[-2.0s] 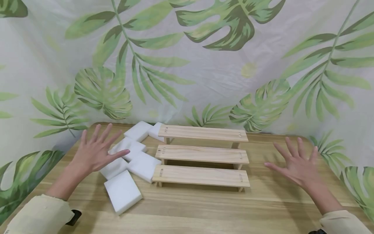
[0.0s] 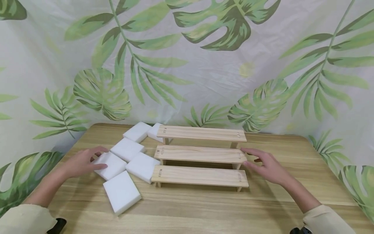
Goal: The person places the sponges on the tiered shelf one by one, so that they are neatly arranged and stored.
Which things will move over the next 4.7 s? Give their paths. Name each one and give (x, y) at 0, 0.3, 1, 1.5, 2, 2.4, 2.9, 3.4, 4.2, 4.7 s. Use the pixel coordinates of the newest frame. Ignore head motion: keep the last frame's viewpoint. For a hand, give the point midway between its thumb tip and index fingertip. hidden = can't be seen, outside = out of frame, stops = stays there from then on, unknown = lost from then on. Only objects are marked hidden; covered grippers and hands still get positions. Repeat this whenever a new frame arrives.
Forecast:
white square sponge: (110, 166) (110, 166) (109, 167) (105, 166) (102, 159) (101, 157) (108, 149) (122, 137) (146, 127) (159, 127)
left hand: (103, 159) (102, 161) (100, 165) (93, 165) (91, 158) (90, 156) (98, 149) (112, 136) (136, 129) (148, 128)

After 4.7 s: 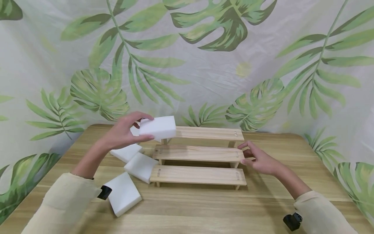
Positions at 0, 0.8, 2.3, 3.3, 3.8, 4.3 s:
white square sponge: (158, 127) (173, 129) (200, 132) (213, 128) (217, 128) (218, 128)
left hand: (147, 128) (160, 127) (187, 131) (200, 129) (204, 129) (205, 129)

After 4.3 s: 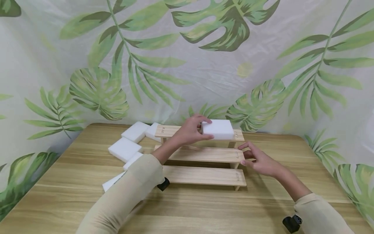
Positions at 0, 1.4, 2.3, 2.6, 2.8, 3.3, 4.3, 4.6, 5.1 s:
white square sponge: (110, 184) (110, 184) (110, 184) (110, 184) (110, 184) (110, 184) (110, 184) (110, 184) (122, 194)
left hand: (205, 130) (206, 130) (206, 130) (201, 129) (194, 128) (172, 131) (136, 150) (127, 161) (119, 171)

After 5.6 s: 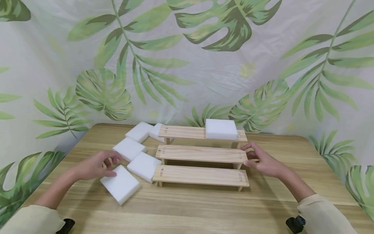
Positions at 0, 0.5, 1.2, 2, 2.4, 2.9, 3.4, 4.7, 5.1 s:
white square sponge: (120, 184) (118, 178) (120, 179) (118, 165) (125, 155) (135, 145) (141, 135) (164, 126) (170, 126)
left hand: (115, 167) (110, 165) (109, 175) (106, 163) (114, 153) (124, 144) (130, 138) (151, 128) (158, 128)

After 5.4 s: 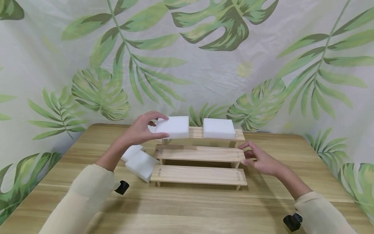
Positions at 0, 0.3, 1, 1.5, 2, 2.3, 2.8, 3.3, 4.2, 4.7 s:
white square sponge: (172, 127) (175, 127) (178, 125) (181, 126) (184, 126) stops
left hand: (161, 128) (164, 128) (167, 126) (172, 125) (173, 125) (174, 126) (174, 126) (174, 126) (174, 126) (167, 125)

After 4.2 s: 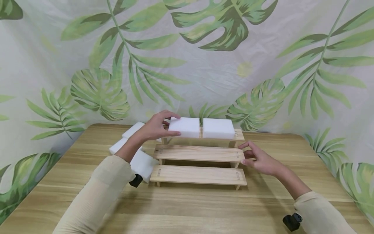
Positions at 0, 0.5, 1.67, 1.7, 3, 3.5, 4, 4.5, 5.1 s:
white square sponge: (119, 147) (119, 147) (119, 147) (119, 147) (119, 155) (118, 156) (113, 154) (116, 148) (125, 148)
left hand: (173, 126) (166, 125) (128, 146) (127, 146) (110, 156) (104, 156) (100, 154) (104, 149) (112, 149)

